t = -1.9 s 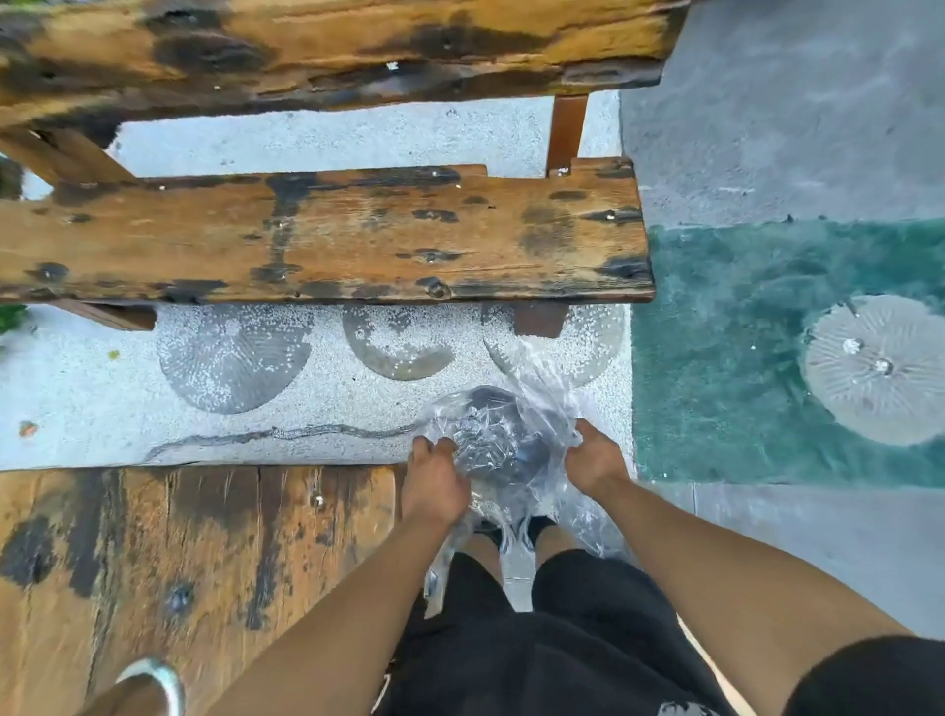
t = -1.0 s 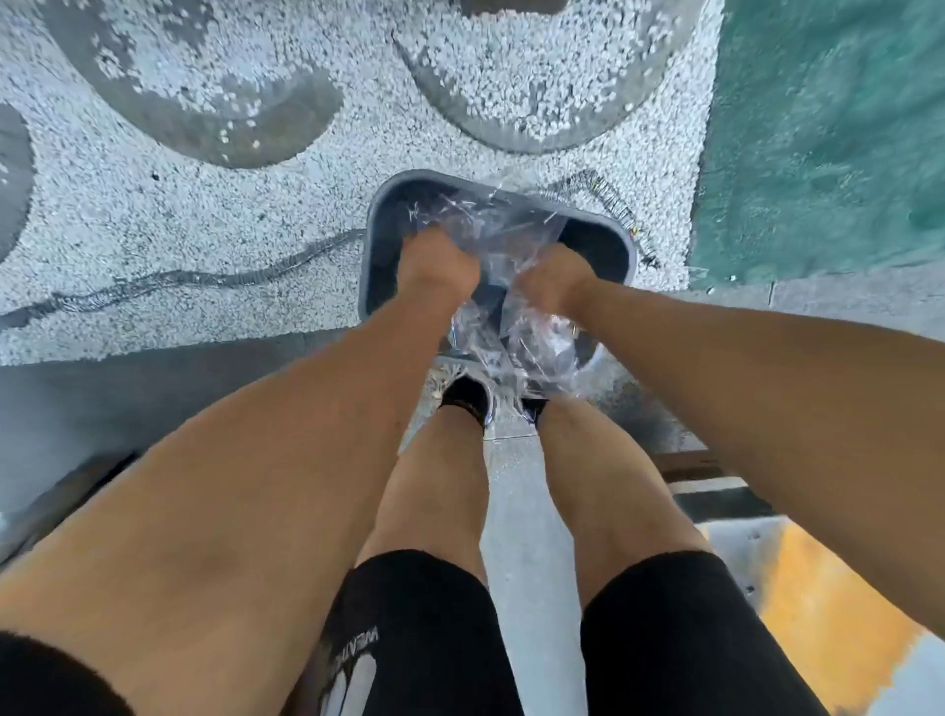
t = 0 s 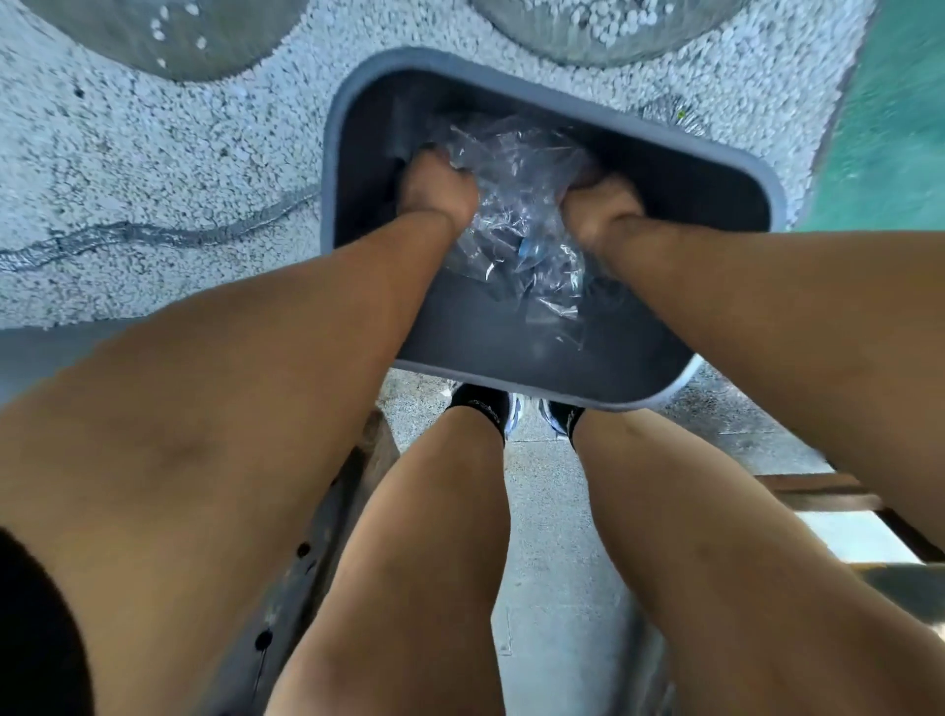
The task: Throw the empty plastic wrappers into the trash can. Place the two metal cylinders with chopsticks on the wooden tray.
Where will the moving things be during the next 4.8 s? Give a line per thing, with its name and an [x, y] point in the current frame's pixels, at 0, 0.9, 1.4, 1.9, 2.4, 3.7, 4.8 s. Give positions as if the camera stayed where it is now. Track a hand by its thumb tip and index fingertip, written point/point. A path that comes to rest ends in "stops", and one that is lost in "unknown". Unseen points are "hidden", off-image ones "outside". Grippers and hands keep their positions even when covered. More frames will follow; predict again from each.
crumpled clear plastic wrappers: [517, 219] [389, 483] [389, 483] [389, 483] hidden hidden hidden

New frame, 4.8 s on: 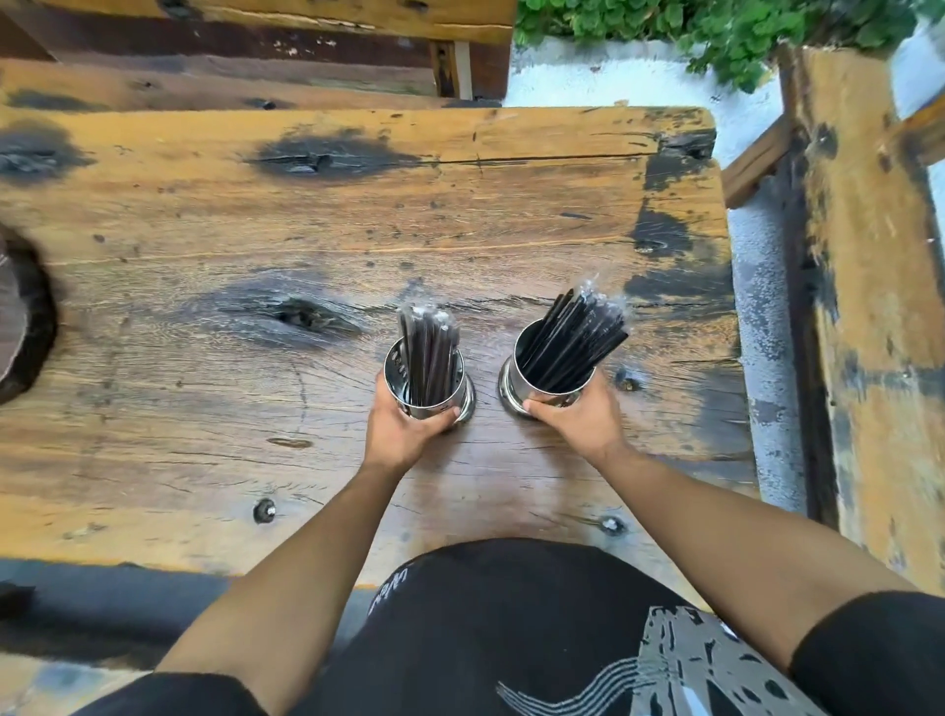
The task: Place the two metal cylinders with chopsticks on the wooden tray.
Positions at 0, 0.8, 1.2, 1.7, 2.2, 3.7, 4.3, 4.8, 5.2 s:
perforated metal cylinder with brown chopsticks: [427, 378] [331, 531] [241, 567] [61, 666] outside outside outside outside outside
metal cylinder with black chopsticks: [549, 368] [432, 490] [324, 539] [123, 590] [14, 575] outside outside outside outside
left hand: [463, 418]/[415, 363] [380, 566]/[311, 545] [276, 602]/[201, 584] [84, 689]/outside outside outside outside outside outside
right hand: [522, 407]/[555, 369] [424, 544]/[436, 467] [316, 599]/[332, 514] [127, 646]/[153, 563] [13, 624]/[38, 555] outside outside outside outside

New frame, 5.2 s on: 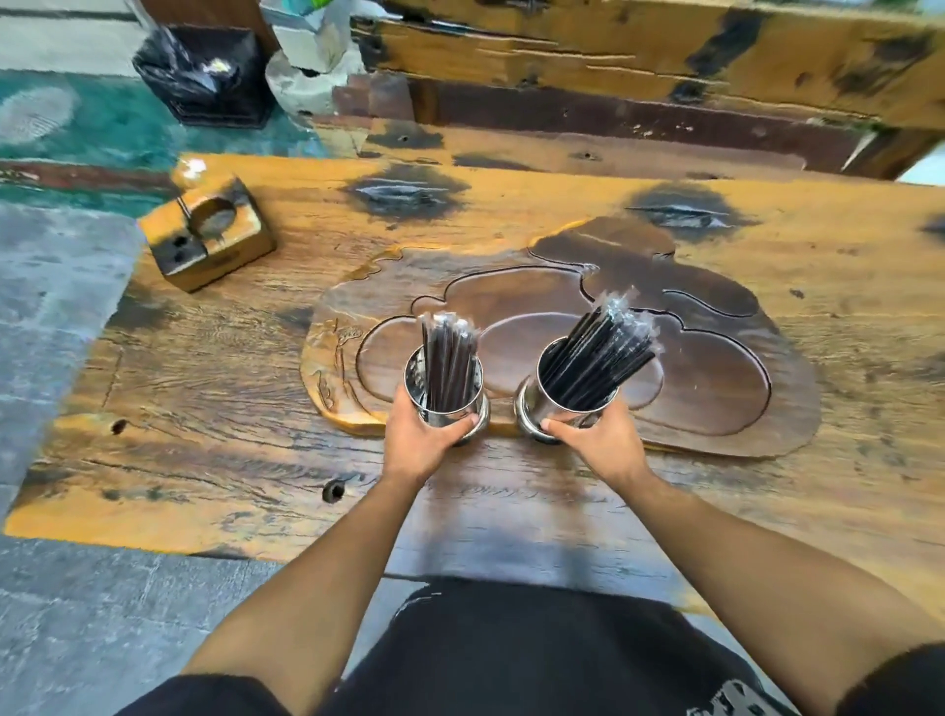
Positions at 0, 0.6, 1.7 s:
perforated metal cylinder with brown chopsticks: [446, 387] [504, 330] [526, 327]
metal cylinder with black chopsticks: [570, 385] [611, 343] [620, 348]
left hand: [480, 417]/[434, 373] [530, 362]/[486, 320] [549, 361]/[498, 307]
right hand: [543, 421]/[570, 391] [583, 372]/[613, 349] [596, 377]/[633, 353]

